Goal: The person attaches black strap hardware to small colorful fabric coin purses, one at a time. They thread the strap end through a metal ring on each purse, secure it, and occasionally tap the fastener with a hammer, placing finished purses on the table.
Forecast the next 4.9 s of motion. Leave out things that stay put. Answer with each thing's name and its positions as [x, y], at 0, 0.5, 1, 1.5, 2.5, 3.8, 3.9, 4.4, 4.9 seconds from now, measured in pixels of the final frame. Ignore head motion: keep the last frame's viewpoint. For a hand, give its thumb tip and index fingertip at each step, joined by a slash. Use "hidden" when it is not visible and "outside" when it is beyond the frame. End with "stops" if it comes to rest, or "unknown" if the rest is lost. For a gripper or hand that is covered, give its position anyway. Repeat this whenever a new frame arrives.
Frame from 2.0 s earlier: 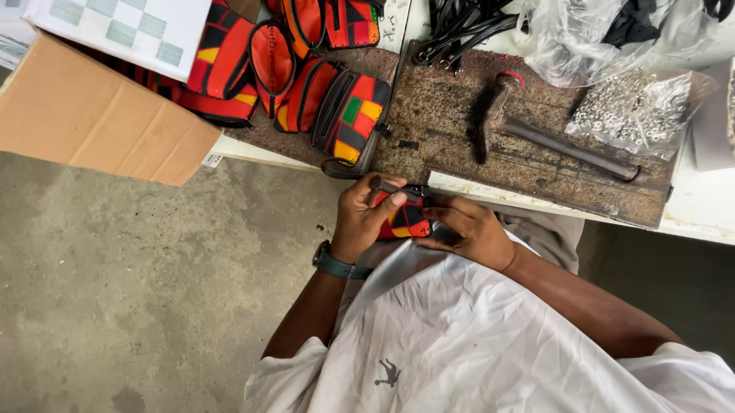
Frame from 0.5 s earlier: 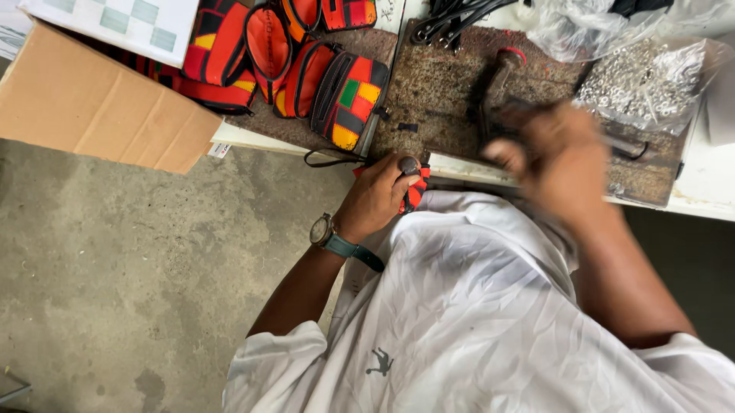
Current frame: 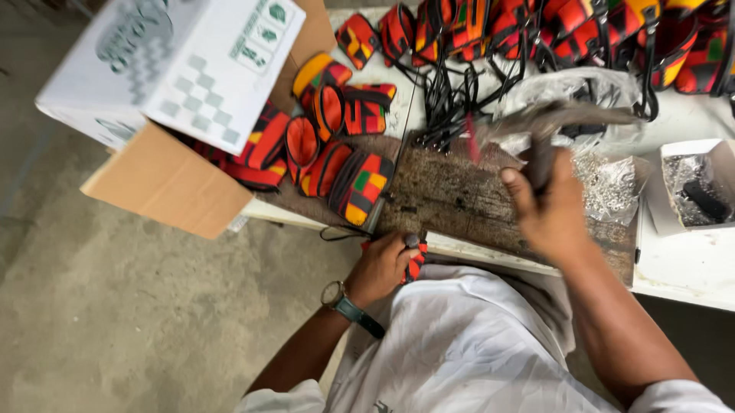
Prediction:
red patchwork coin purse with black strap: [410, 262] [412, 264] [411, 260] [406, 262] [490, 149] [649, 85] [666, 83] outside outside
claw hammer with metal handle: [542, 143] outside [513, 201] [527, 212] stops
small metal rivet punch: [412, 242] [410, 240] [408, 237] [390, 235] hidden hidden hidden hidden hidden
left hand: [413, 254]/[410, 246] [413, 246]/[408, 241] [420, 237]/[417, 225] [407, 232]/[410, 229] [434, 163]/[440, 140] [540, 140]/[548, 113] [544, 138]/[547, 115] [430, 301]/[437, 273] [377, 223]/[369, 213]
right hand: [510, 183]/[530, 177] outside [529, 227]/[532, 202] [424, 284]/[407, 271] [510, 209]/[526, 188] [601, 192]/[679, 120] [610, 190]/[689, 122] [704, 107]/[718, 108] outside

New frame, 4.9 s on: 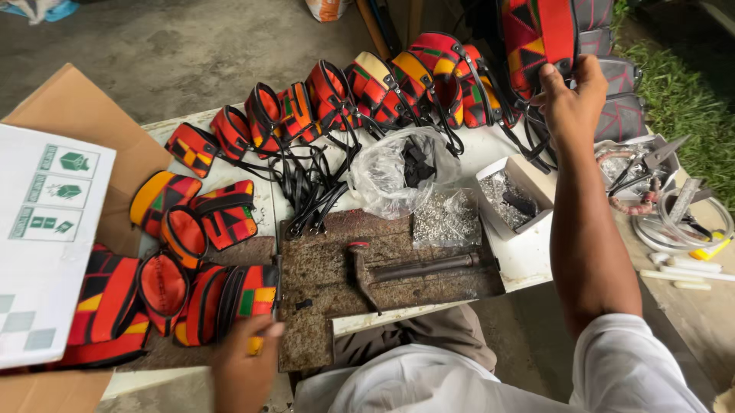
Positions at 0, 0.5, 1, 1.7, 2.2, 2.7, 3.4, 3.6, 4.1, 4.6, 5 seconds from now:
red patchwork coin purse with black strap: [540, 40] [494, 58] [470, 135] stops
patchwork coin purse with green square and front zipper: [248, 302] [248, 302] [248, 302] [247, 297] [254, 288] [316, 261] [358, 288] [354, 284] [362, 293] [378, 293] [378, 283]
left hand: [277, 332]/[265, 325] [357, 305]/[351, 298] [326, 328]/[319, 322] [273, 317]/[223, 294] [253, 317]/[230, 280] [297, 292]/[297, 248] [375, 338]/[338, 265] [369, 326]/[333, 259] [379, 334]/[333, 266] [400, 361]/[340, 277] [407, 342]/[363, 258]
right hand: [546, 63]/[557, 63] [503, 72]/[521, 64] [488, 142]/[489, 120] [384, 279]/[379, 273] [352, 306]/[343, 279] [354, 288]/[351, 268] [377, 263]/[382, 244] [380, 268]/[386, 227] [397, 269]/[386, 230] [382, 248]/[392, 229] [388, 239]/[401, 224]

